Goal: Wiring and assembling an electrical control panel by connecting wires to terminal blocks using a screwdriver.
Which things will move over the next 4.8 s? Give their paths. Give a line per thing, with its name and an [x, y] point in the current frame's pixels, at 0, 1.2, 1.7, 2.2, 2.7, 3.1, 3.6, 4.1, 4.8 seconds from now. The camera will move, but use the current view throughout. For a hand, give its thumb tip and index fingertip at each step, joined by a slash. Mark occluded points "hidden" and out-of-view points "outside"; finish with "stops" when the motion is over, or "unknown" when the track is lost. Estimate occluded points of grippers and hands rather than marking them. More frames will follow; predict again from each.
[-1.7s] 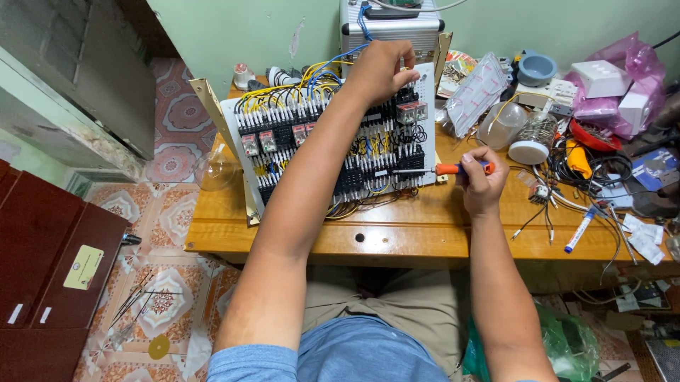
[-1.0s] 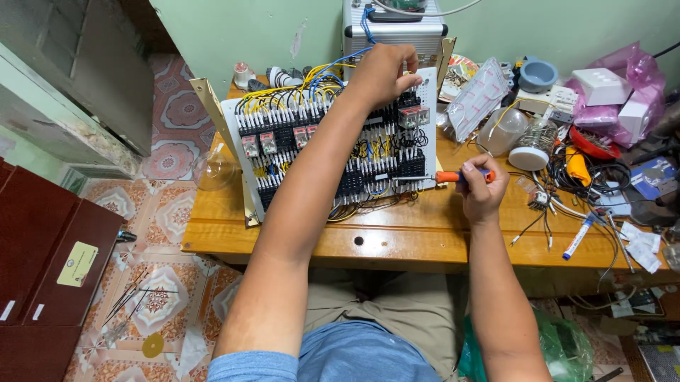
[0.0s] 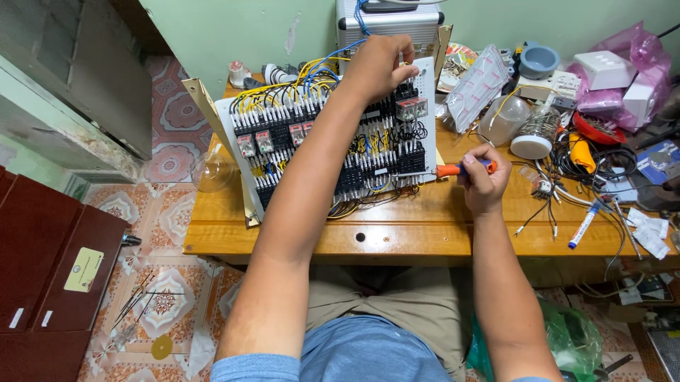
orange and blue screwdriver: [450, 170] [456, 172] [458, 172] [456, 171] [454, 172] [455, 169] [455, 169] [456, 172] [622, 197]
left hand: [417, 73]/[408, 65] [418, 71]/[407, 64] [416, 65]/[408, 62] [420, 61]/[409, 61] [414, 60]/[417, 54] [416, 61]/[411, 62] [416, 59]/[411, 60] [415, 58]/[413, 56] [421, 64]/[411, 64]
right hand: [467, 159]/[466, 164] [474, 161]/[472, 166] [474, 161]/[472, 167] [473, 160]/[471, 167] [473, 160]/[470, 165] [474, 159]/[471, 165] [474, 159]/[471, 165] [475, 161]/[473, 167] [646, 151]/[626, 165]

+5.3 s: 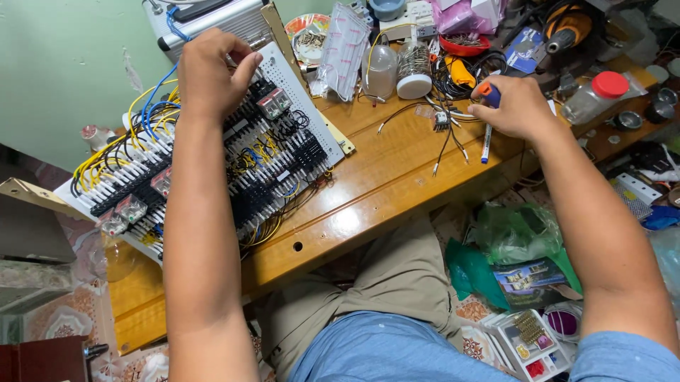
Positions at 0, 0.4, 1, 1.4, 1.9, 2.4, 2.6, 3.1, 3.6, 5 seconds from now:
orange and blue screwdriver: [490, 99] [386, 111] [382, 94] [403, 114] [362, 138] [347, 170] [352, 169] [353, 167] [354, 169] [363, 186]
short black wire with white ferrules: [369, 97] [371, 97] [364, 91] [361, 98] [318, 129] [304, 135] [306, 138] [319, 145] [318, 138] [252, 47]
left hand: [257, 56]/[249, 60] [256, 57]/[247, 61] [235, 44]/[233, 36] [297, 118]/[293, 97] [311, 158]/[312, 145] [301, 164]/[298, 155] [297, 168]/[297, 162] [305, 167]/[303, 168] [306, 161]/[303, 160] [238, 72]/[234, 77]
right hand: [470, 109]/[475, 99] [382, 121]/[379, 97] [369, 98]/[376, 96] [370, 102]/[372, 108] [325, 132]/[328, 136] [314, 173]/[313, 165] [317, 171]/[318, 167] [322, 168]/[324, 165] [320, 166]/[323, 163] [343, 165]/[347, 171]

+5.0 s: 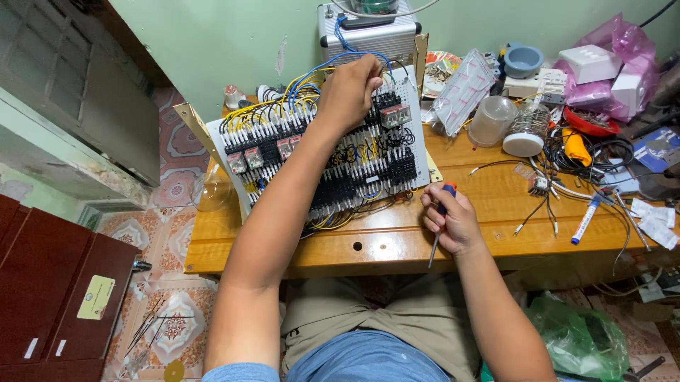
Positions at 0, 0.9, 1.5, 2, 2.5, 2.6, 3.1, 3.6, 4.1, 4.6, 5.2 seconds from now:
orange and blue screwdriver: [442, 214] [441, 96] [415, 78] [432, 80] [437, 85] [425, 76] [404, 68] [405, 72] [436, 86] [457, 111] [418, 100]
short black wire with white ferrules: [395, 63] [391, 54] [391, 55] [395, 56] [393, 57] [393, 56] [381, 67] [382, 71] [391, 70] stops
right hand: [431, 188]/[433, 195] [414, 96]/[419, 95] [392, 86]/[399, 84] [404, 76]/[419, 83] [412, 81]/[414, 69] [404, 75]/[404, 53] [390, 68]/[391, 64] [391, 72]/[393, 67] [406, 86]/[417, 88] [424, 102]/[447, 109] [415, 105]/[429, 88]

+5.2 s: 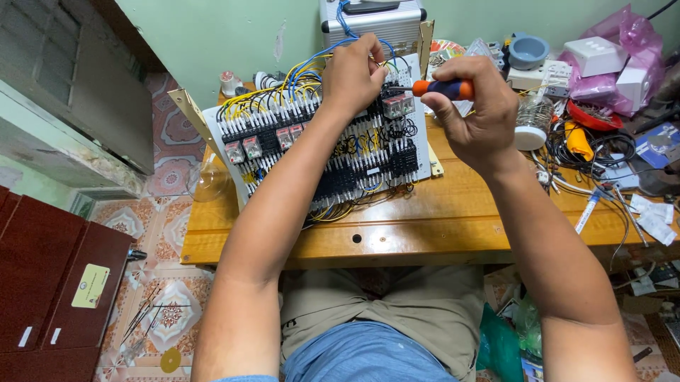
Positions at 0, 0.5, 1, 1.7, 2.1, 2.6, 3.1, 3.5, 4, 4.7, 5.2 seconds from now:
orange and blue screwdriver: [430, 89] [415, 90] [421, 87] [412, 95] [410, 92] stops
right hand: [428, 95]/[442, 76] [411, 96]/[425, 81] [419, 88]/[432, 75] [408, 97]/[409, 78] [415, 98]/[415, 71] [416, 98]/[415, 77] [409, 93]/[412, 79] [408, 90]/[412, 79] [407, 90]/[413, 82] [408, 91]/[411, 83] [414, 94]/[410, 79]

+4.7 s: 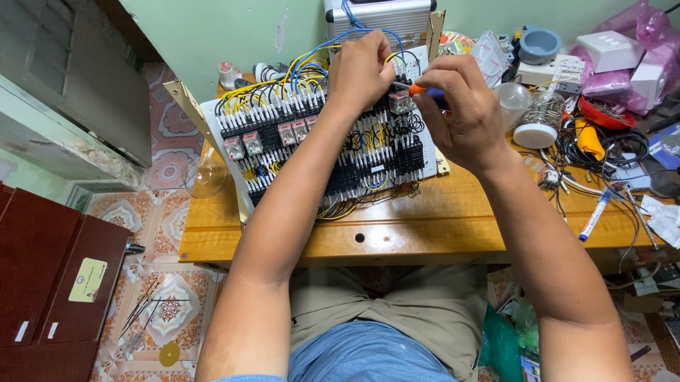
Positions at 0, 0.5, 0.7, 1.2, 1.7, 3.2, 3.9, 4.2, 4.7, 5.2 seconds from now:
right hand: [419, 90]/[422, 81] [424, 93]/[421, 77] [414, 81]/[423, 79] [411, 87]/[424, 80] [413, 85]/[419, 82] [421, 102]/[417, 84] [415, 93]/[433, 66] [414, 89]/[434, 56] [423, 94]/[431, 54] [418, 83]/[441, 49]

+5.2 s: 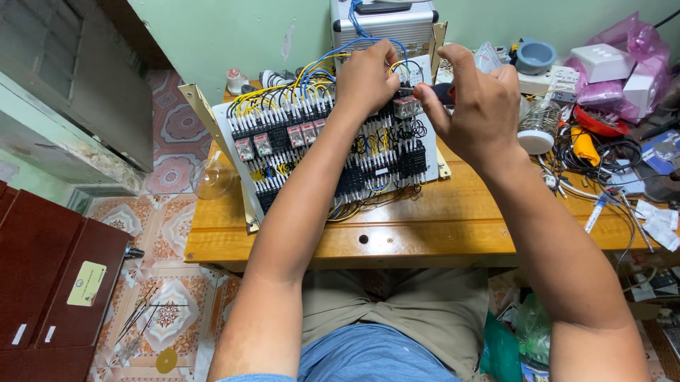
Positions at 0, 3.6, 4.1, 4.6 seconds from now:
orange and blue screwdriver: [430, 92] hidden [453, 80] [447, 77]
left hand: [391, 76]/[392, 65] [398, 86]/[406, 57] [406, 72]/[404, 64] [404, 61]/[401, 61]
right hand: [420, 87]/[442, 55] outside [425, 91]/[427, 74] [419, 81]/[421, 71]

